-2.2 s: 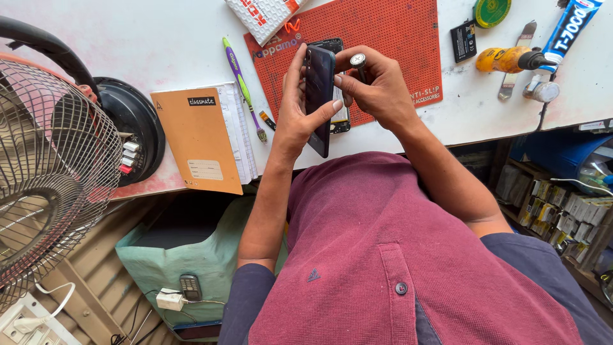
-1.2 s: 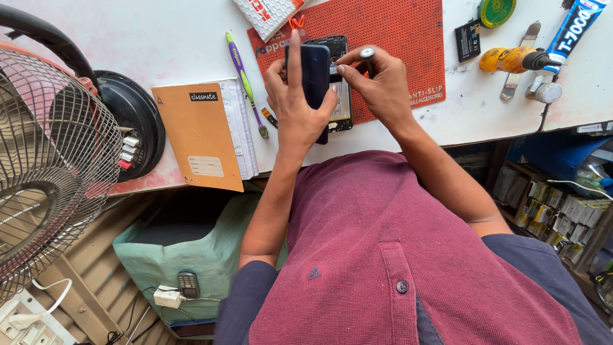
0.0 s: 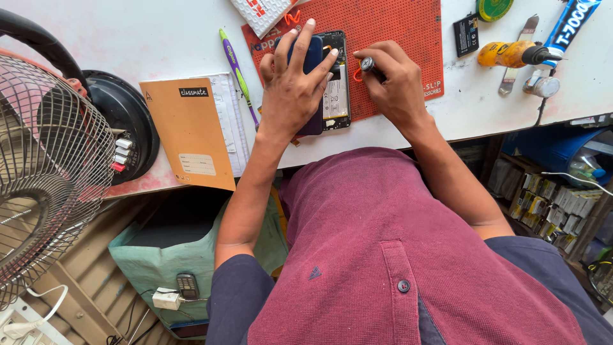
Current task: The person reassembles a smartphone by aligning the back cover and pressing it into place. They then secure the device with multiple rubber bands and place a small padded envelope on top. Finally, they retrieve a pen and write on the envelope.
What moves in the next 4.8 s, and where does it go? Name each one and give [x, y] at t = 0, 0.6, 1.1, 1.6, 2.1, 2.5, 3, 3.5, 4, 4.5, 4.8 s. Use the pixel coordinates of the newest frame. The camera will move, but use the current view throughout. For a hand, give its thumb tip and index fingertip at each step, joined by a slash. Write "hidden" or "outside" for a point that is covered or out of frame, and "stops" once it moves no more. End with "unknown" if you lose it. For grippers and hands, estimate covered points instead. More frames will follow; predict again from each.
blue phone back cover: [308, 84] [306, 82] [305, 82] [298, 77] [292, 76] [286, 77] [280, 78] [296, 70] [289, 59] stops
black precision screwdriver: [375, 73] [366, 77] [359, 76] [358, 76] [359, 75] [369, 72] [362, 63] [362, 65] [358, 66] [355, 63] [371, 61]
left hand: [325, 77]/[334, 53] [331, 73]/[339, 55] [333, 71]/[330, 46] [329, 65]/[337, 51] [325, 67]/[333, 50] [333, 50]/[335, 43] [336, 53]/[337, 44] [324, 72]/[321, 24] [325, 60]/[338, 27] [335, 59]/[338, 48] [327, 64]/[336, 50]
right hand: [366, 69]/[358, 53] [367, 70]/[348, 55] [361, 71]/[347, 54] [360, 73]/[346, 55] [359, 72]/[347, 55] [356, 67]/[348, 52] [347, 56]/[349, 47] [348, 65]/[351, 50] [351, 65]/[351, 51] [349, 64]/[350, 50] [357, 60]/[353, 48]

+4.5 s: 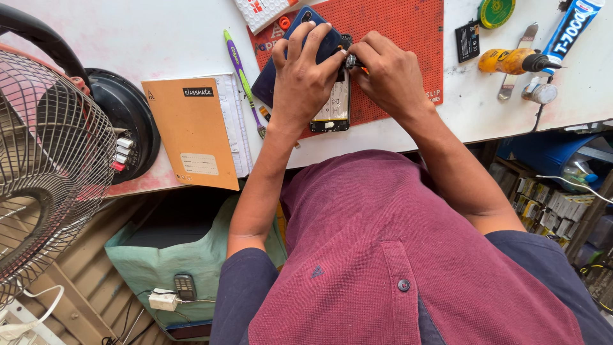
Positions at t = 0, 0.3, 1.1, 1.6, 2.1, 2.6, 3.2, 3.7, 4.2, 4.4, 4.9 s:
black precision screwdriver: [359, 67] [375, 65] [365, 79] [367, 84] [369, 84] [369, 83] [359, 80] [367, 84] stops
left hand: [339, 62]/[343, 51] [332, 67]/[341, 54] [332, 68]/[337, 56] [332, 70]/[340, 55] [334, 70]/[338, 57] [333, 70]/[339, 57] [337, 71]/[341, 57] [335, 75]/[340, 62] stops
right hand: [353, 68]/[354, 54] [361, 64]/[357, 52] [361, 73]/[348, 59] [364, 77]/[347, 60] [370, 73]/[351, 59] [367, 76]/[350, 59] [360, 77]/[351, 58] [368, 80]/[352, 58] stops

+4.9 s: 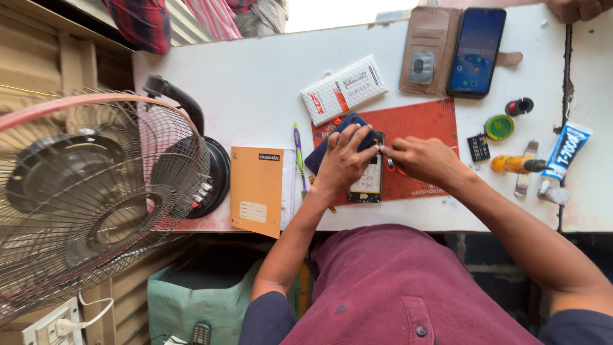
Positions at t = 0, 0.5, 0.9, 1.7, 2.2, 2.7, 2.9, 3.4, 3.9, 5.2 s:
blue phone back cover: [338, 145] [345, 142] [346, 139] [344, 137] [343, 139] [343, 138] [346, 139] [349, 143] [366, 160] [363, 168]
black precision screwdriver: [395, 165] [416, 149] [405, 143] [403, 147] [395, 144] [439, 148] [447, 157] [451, 162] stops
left hand: [372, 156]/[375, 148] [370, 152]/[377, 145] [365, 148]/[376, 143] [363, 146]/[374, 139] [367, 147]/[374, 139] [363, 149]/[364, 131] [352, 160]/[334, 130] [354, 166]/[328, 130] [384, 173]/[345, 150] [368, 185]/[358, 150]
right hand: [395, 164]/[382, 148] [406, 142]/[401, 137] [388, 141]/[393, 123] [385, 141]/[388, 129] [382, 140]/[385, 128] [438, 151]/[434, 130] [443, 155]/[444, 134] [378, 190]/[387, 163] [386, 189]/[390, 165] [401, 184]/[407, 150]

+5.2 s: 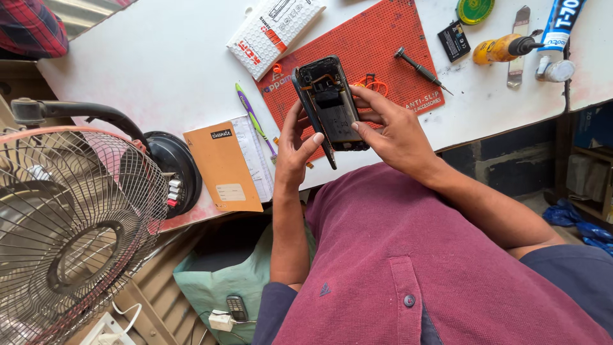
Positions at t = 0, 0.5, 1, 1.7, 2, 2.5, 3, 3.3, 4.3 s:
blue phone back cover: [314, 119] [322, 115] [326, 121] [339, 168] [335, 190] [339, 180] [341, 184] [338, 180] [324, 180]
black smartphone body: [333, 105] [335, 111] [334, 120] [349, 169] [347, 194] [352, 186] [355, 188] [354, 184] [343, 179]
left hand: [322, 138]/[305, 97] [331, 135]/[309, 92] [349, 151]/[316, 98] [329, 196]/[338, 161] [325, 212]/[338, 183] [323, 198]/[326, 183] [330, 201]/[327, 185] [318, 199]/[314, 182] [312, 191]/[303, 179]
right hand: [355, 126]/[351, 84] [346, 139]/[340, 92] [341, 151]/[334, 96] [364, 151]/[354, 139] [366, 175]/[353, 172] [369, 168]/[362, 163] [356, 185]/[349, 173] [365, 176]/[359, 164] [348, 180]/[337, 166]

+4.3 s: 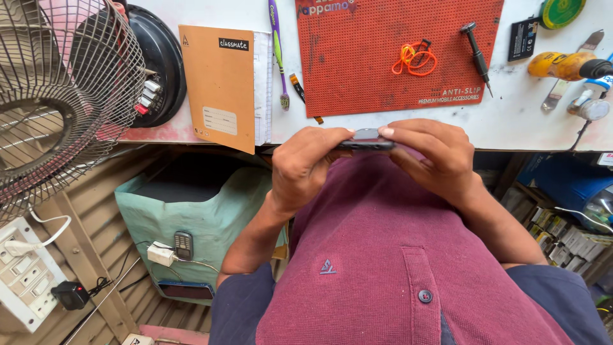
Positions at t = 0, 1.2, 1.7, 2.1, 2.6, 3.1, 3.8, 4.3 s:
blue phone back cover: [366, 141] [371, 143] [365, 132] [332, 91] [352, 106] [361, 127] [363, 123] [365, 125]
black smartphone body: [366, 147] [370, 146] [367, 135] [334, 92] [352, 108] [360, 130] [363, 130] [365, 134]
left hand: [347, 150]/[347, 132] [360, 150]/[356, 134] [344, 148]/[348, 127] [315, 119]/[313, 95] [332, 121]/[326, 104] [351, 132]/[349, 102] [342, 134]/[343, 107] [347, 144]/[350, 113]
right hand: [386, 150]/[389, 130] [392, 151]/[391, 134] [426, 105]/[423, 104] [425, 50]/[433, 42] [511, 50]/[506, 47] [372, 134]/[373, 115] [381, 137]/[383, 117] [385, 135]/[387, 117]

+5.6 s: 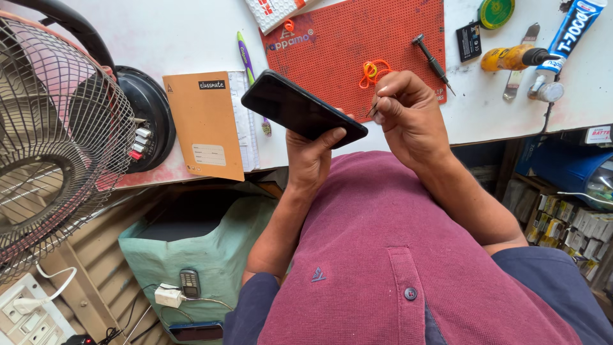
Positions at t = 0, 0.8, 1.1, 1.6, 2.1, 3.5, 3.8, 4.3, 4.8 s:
blue phone back cover: [304, 107] [301, 112] [299, 109] [294, 105] [289, 105] [328, 123] [313, 120] [317, 134] [327, 142]
black smartphone body: [304, 108] [301, 113] [299, 110] [294, 106] [289, 106] [328, 123] [313, 120] [317, 134] [327, 143]
small black SIM tray: [373, 109] [366, 114] [363, 111] [353, 104] hidden hidden hidden hidden hidden
left hand: [343, 132]/[328, 111] [340, 132]/[327, 113] [338, 128]/[326, 110] [332, 122]/[319, 107] [331, 120]/[320, 108] [281, 102]/[346, 97] [269, 108]/[330, 96] [266, 122]/[331, 109] [341, 144]/[331, 125]
right hand: [382, 101]/[386, 96] [375, 110]/[386, 102] [366, 117]/[377, 104] [354, 128]/[362, 99] [351, 125]/[350, 113] [436, 82]/[435, 76] [421, 87]/[424, 79] [393, 85]/[392, 72] [362, 159]/[362, 135]

